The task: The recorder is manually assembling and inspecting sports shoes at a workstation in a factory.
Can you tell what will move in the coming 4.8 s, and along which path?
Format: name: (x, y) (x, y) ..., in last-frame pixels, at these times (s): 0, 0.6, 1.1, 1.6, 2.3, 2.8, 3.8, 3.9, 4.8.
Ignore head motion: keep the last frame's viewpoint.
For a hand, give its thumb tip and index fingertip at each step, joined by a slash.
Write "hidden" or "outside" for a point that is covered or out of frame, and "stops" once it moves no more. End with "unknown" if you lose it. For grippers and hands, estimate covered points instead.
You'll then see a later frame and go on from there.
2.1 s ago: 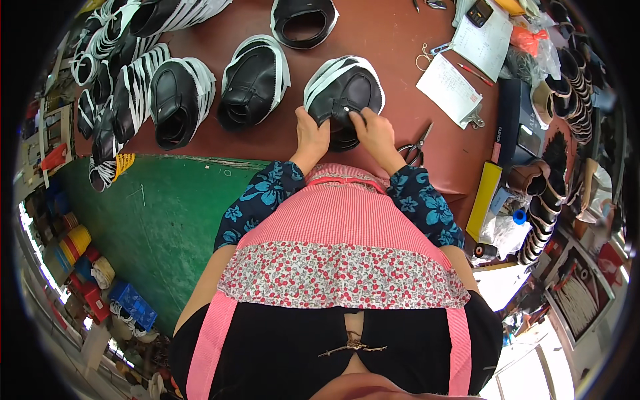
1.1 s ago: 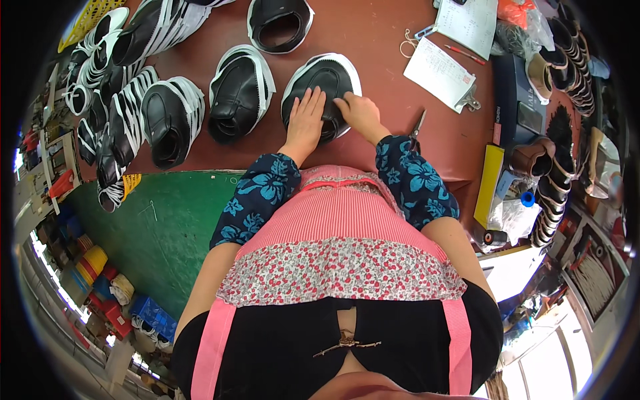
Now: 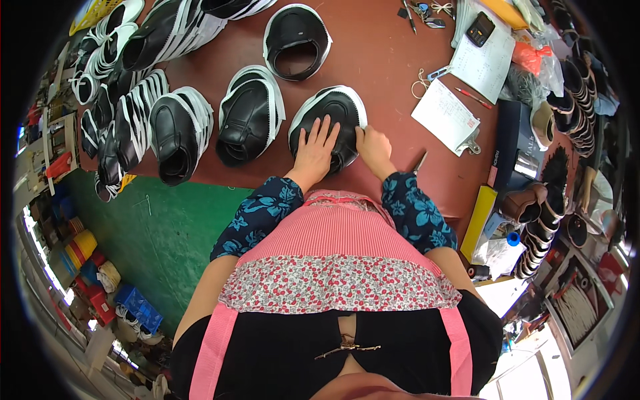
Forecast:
black shoe upper with white edging: (328, 124) (330, 126) (281, 129) (236, 140) (243, 115) stops
black shoe upper with white edging: hidden hidden (331, 131) (331, 131) (335, 130) (333, 137) (338, 125) (341, 124) (297, 136)
left hand: (326, 152)/(338, 124) (331, 163)/(333, 140) (285, 165)/(285, 153) (260, 197)/(249, 183) (323, 151)/(316, 139) (341, 187)/(334, 175) (325, 140)/(334, 146) (328, 142)/(336, 149) (306, 161)/(310, 140)
right hand: (356, 126)/(364, 135) (367, 141)/(372, 148) (378, 143)/(374, 147) (373, 133)/(371, 136) (330, 147)/(342, 150) (365, 135)/(371, 142) (332, 140)/(344, 146) (338, 142)/(349, 148) (379, 131)/(379, 143)

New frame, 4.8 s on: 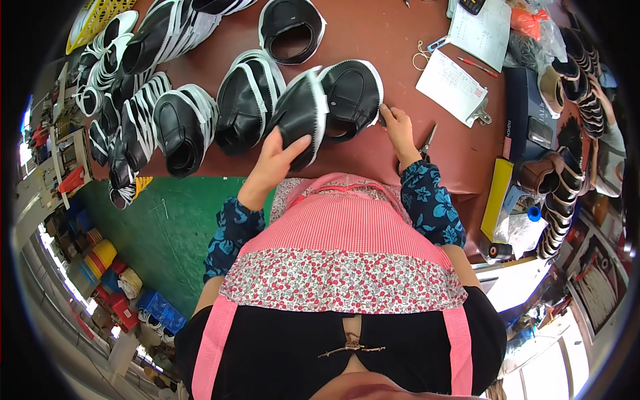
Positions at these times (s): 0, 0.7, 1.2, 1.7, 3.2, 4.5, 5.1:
black shoe upper with white edging: (298, 118) (237, 110) (237, 110) (237, 110) (237, 110) (237, 110) hidden
black shoe upper with white edging: (351, 98) (338, 95) (332, 99) (344, 109) (337, 125) (257, 145) (224, 121)
small dark gray tool: (383, 118) hidden hidden hidden hidden (418, 128) (386, 129)
left hand: (306, 136)/(308, 116) (351, 135)/(344, 127) (344, 137)/(346, 126) (339, 132)/(345, 112) (323, 144)/(319, 133) (275, 190)/(274, 178) (252, 151)/(242, 143)
right hand: (382, 106)/(384, 118) (377, 103)/(379, 113) (380, 103)/(376, 112) (350, 111)/(358, 117) (326, 101)/(338, 104) (422, 116)/(420, 130) (384, 121)/(389, 131)

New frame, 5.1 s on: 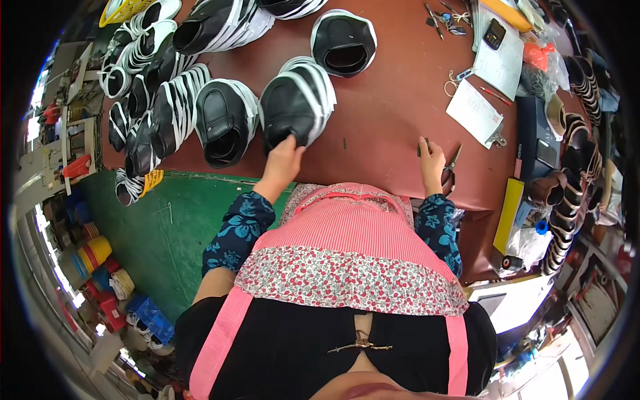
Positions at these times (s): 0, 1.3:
black shoe upper with white edging: (292, 110) (191, 139)
stack of black shoe uppers: (308, 85) (212, 112)
small dark gray tool: (424, 147) (371, 130)
left hand: (304, 149)/(295, 139) (197, 159)/(201, 143)
right hand: (423, 139)/(424, 149) (248, 88)/(244, 100)

